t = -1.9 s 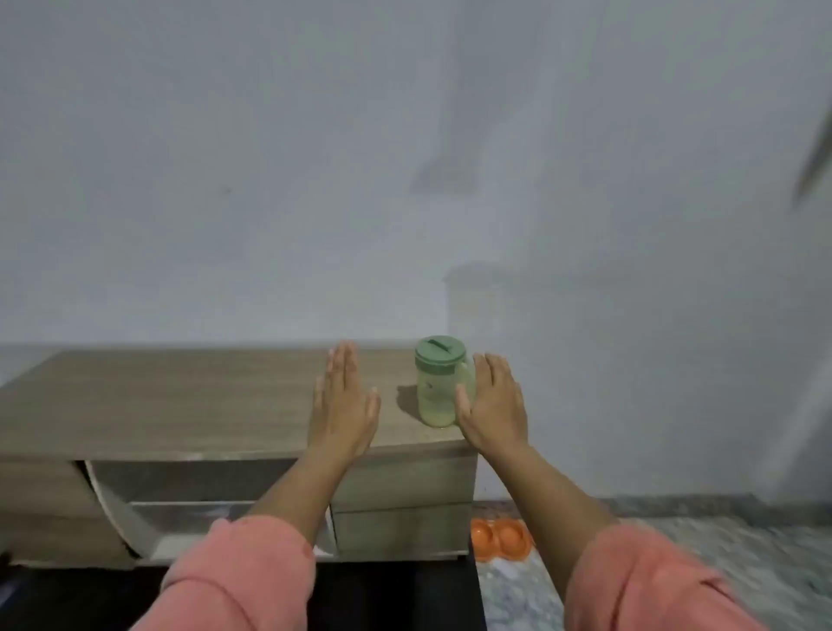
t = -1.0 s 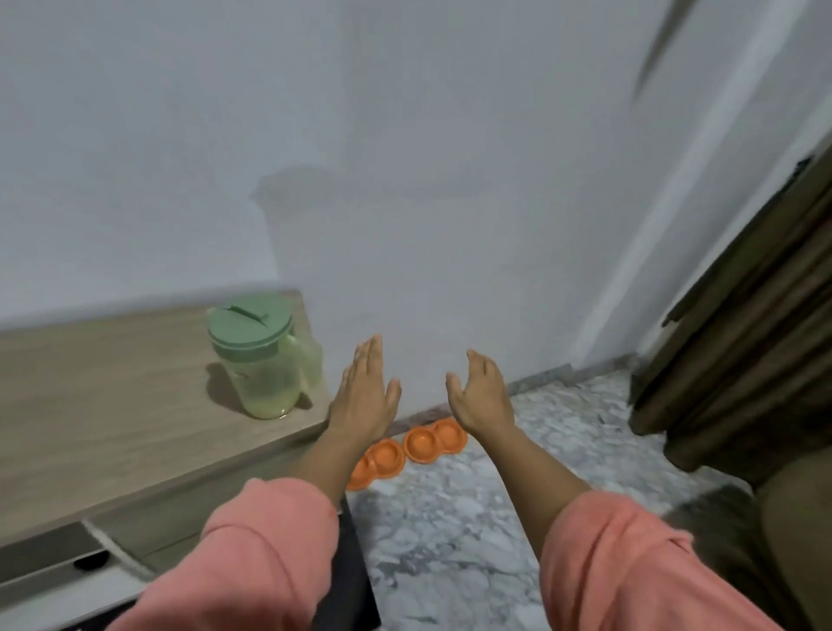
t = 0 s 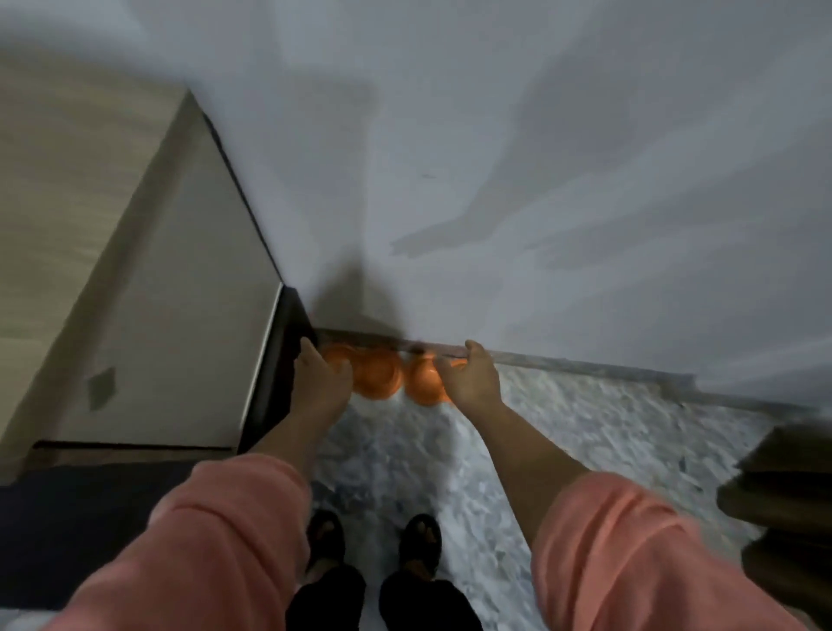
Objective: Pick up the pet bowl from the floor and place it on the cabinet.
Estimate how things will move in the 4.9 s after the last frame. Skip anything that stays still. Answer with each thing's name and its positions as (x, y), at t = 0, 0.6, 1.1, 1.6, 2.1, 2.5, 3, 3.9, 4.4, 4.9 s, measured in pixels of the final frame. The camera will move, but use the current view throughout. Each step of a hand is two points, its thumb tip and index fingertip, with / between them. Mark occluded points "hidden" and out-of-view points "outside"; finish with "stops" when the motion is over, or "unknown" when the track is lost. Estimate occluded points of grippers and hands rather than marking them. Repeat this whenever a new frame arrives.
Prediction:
orange double pet bowl: (356, 371) (356, 371) (358, 372) (363, 375) (403, 367) (407, 424) outside hidden outside outside
left hand: (343, 360)/(299, 338) (342, 381)/(335, 389) (333, 375)/(323, 386) (336, 378)/(320, 391) (351, 369)/(309, 363) (323, 424)/(271, 403) outside unknown
right hand: (434, 355)/(468, 342) (387, 379)/(400, 382) (383, 379)/(393, 390) (395, 383)/(399, 395) (452, 388)/(476, 405) (496, 488)/(513, 483) outside unknown

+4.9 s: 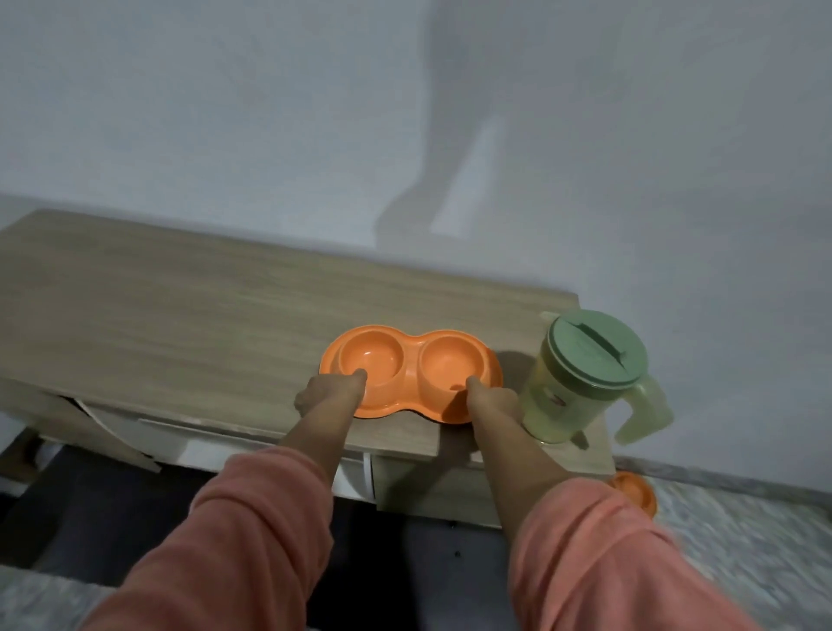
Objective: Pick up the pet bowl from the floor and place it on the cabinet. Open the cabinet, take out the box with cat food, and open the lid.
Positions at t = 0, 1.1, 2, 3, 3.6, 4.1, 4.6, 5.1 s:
wooden cabinet door: (435, 492) (435, 492) (464, 491) (527, 584) (569, 598) (583, 579) stops
left hand: (362, 370)/(336, 392) (336, 446)/(347, 415) (315, 462)/(344, 413) (330, 494)/(346, 426) (356, 511)/(353, 449) (374, 557)/(352, 508) (407, 519)/(384, 497) (423, 463)/(403, 459)
right hand: (468, 376)/(487, 397) (438, 444)/(433, 459) (360, 496)/(371, 449) (465, 597)/(531, 584) outside/(584, 618) outside/(536, 592) (479, 535)/(509, 529) (477, 473)/(499, 471)

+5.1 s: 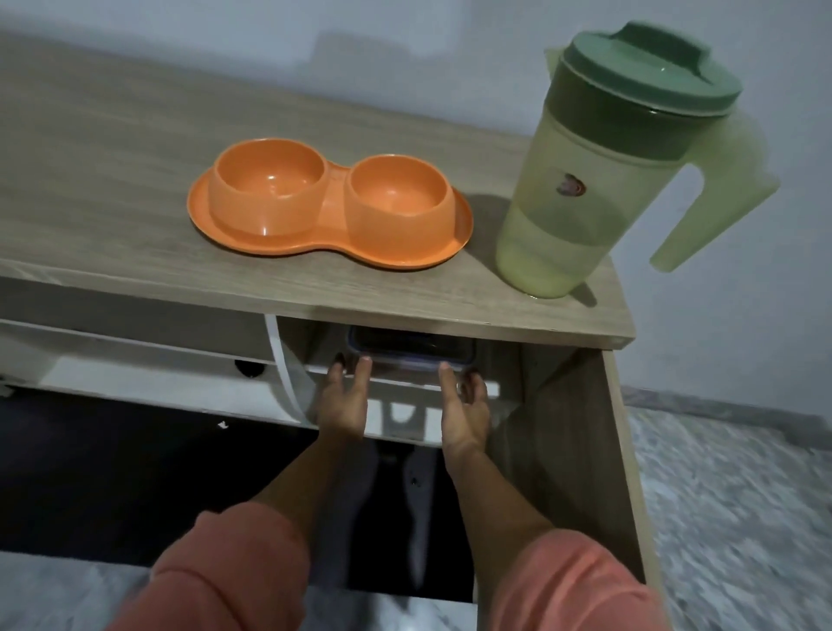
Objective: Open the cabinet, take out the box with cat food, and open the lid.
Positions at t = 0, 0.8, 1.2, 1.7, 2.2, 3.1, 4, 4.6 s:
clear plastic cat food box: (410, 356) (408, 379) (356, 482) outside outside (339, 67) (344, 88) (346, 96)
clear blue-rimmed lid with label: (410, 343) (409, 364) (355, 462) outside outside (336, 31) (344, 51) (346, 59)
left hand: (365, 358)/(341, 360) (362, 386)/(359, 388) (293, 476)/(288, 465) outside outside (283, 52)/(286, 101) (295, 32)/(277, 38) (381, 50)/(353, 100)
right hand: (438, 366)/(467, 371) (439, 398)/(443, 397) (401, 517)/(418, 493) (140, 497)/(263, 433) outside (423, 67)/(410, 115) (445, 57)/(470, 92) (360, 93)/(368, 121)

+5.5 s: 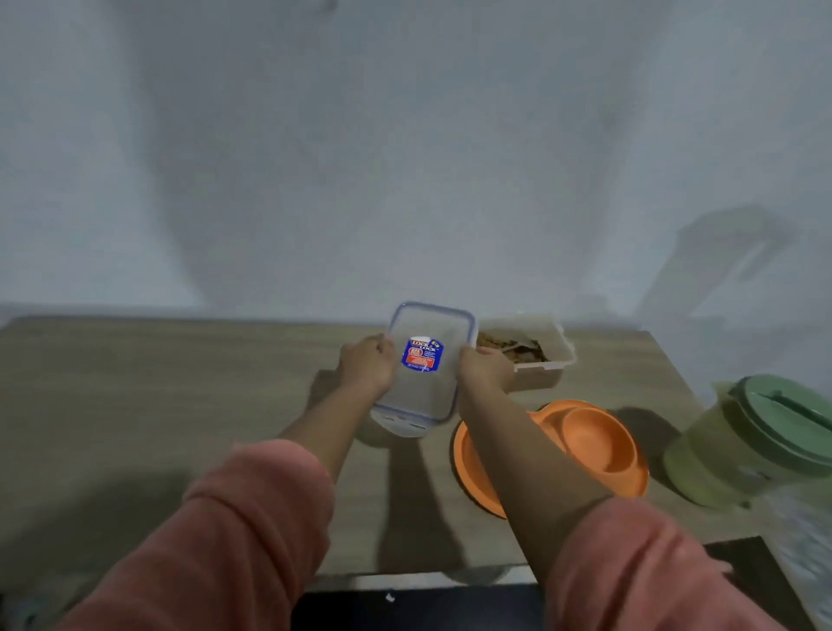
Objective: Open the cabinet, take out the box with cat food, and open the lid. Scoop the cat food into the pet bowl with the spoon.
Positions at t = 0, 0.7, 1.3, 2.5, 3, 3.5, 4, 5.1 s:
clear plastic cat food box: (525, 354) (525, 354) (517, 352) (510, 407) (484, 483) (469, 505) (469, 493) (440, 484)
clear blue-rimmed lid with label: (422, 358) (382, 456) stops
metal spoon: (510, 346) (510, 346) (510, 346) (510, 346) (443, 470) (448, 447) (515, 416) (476, 410)
left hand: (377, 336)/(379, 350) (335, 455)/(341, 457) (436, 358)/(434, 377) (480, 391)/(465, 391) (439, 482)/(438, 464) (426, 508)/(427, 495) (422, 509)/(408, 480) (420, 542)/(374, 527)
right hand: (464, 346)/(464, 350) (410, 432)/(415, 438) (550, 363)/(556, 370) (597, 400)/(576, 413) (510, 501)/(473, 480) (483, 494)/(470, 480) (588, 412)/(568, 426) (579, 408)/(572, 424)

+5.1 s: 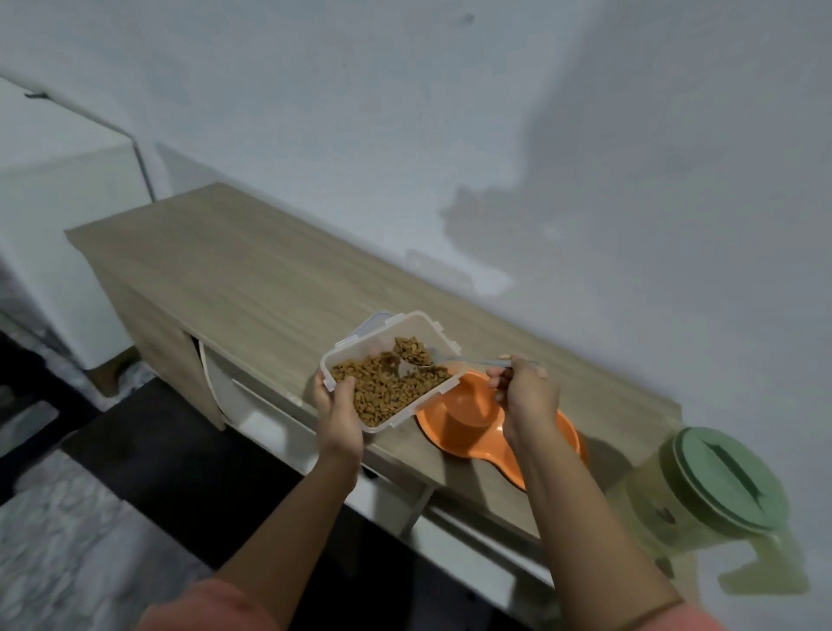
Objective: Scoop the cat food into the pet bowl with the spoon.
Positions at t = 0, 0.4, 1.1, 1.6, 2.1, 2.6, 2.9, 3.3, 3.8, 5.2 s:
clear plastic cat food box: (391, 372) (385, 370) (391, 369) (396, 369) (387, 370) (377, 371) (380, 370) (384, 377) (396, 391) (381, 376)
metal spoon: (458, 360) (500, 360) (497, 339) (449, 368) (453, 361) (499, 358) (508, 381) (466, 349) (439, 380) (505, 362)
left hand: (350, 376)/(330, 357) (349, 378)/(320, 369) (354, 375)/(326, 357) (356, 373)/(330, 348) (346, 377)/(321, 355) (339, 380)/(310, 368) (342, 380)/(315, 367) (341, 385)/(312, 366) (350, 395)/(330, 366) (339, 384)/(315, 368)
right hand: (517, 361)/(501, 364) (566, 373)/(555, 370) (550, 330)/(531, 335) (482, 346)/(466, 363) (509, 354)/(490, 362) (562, 368)/(548, 370) (533, 370)/(519, 376) (504, 337)/(486, 346) (477, 367)/(459, 383) (528, 364)/(516, 359)

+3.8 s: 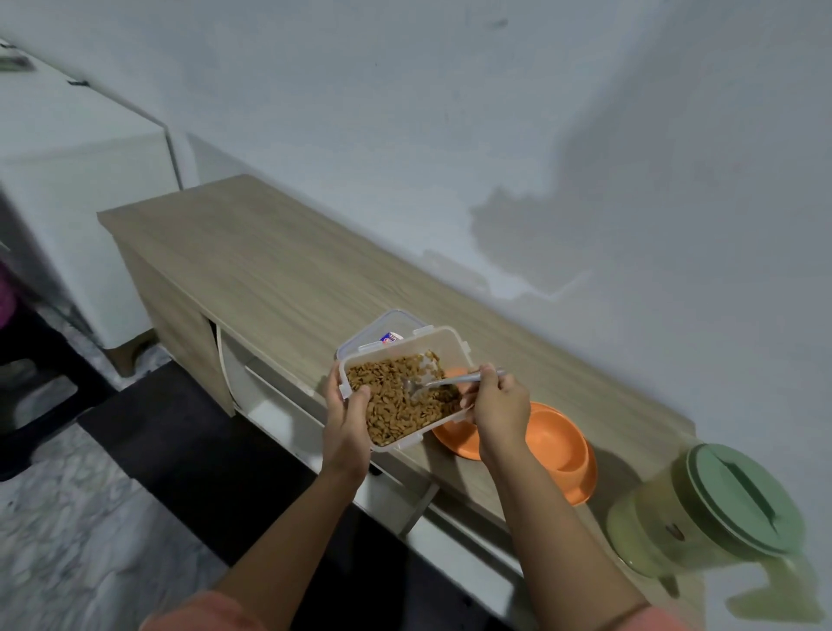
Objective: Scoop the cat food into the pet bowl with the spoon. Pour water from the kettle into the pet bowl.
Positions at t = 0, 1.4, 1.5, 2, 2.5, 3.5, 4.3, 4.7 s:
clear plastic cat food box: (407, 388) (392, 372) (391, 372) (405, 374) (415, 370) (538, 342) stops
metal spoon: (450, 380) (516, 367) (498, 347) (400, 374) (538, 336) stops
left hand: (362, 387)/(344, 358) (352, 376)/(328, 359) (353, 376)/(328, 358) (361, 371)/(346, 355) (374, 359)/(375, 350) (517, 303)/(503, 319) (516, 290)/(504, 314) (526, 342)/(526, 335)
right hand: (489, 368)/(470, 383) (542, 367)/(530, 362) (524, 359)/(510, 341) (397, 402)/(386, 387) (472, 361)/(493, 344) (592, 368)/(584, 372) (604, 353)/(607, 368) (666, 353)/(686, 357)

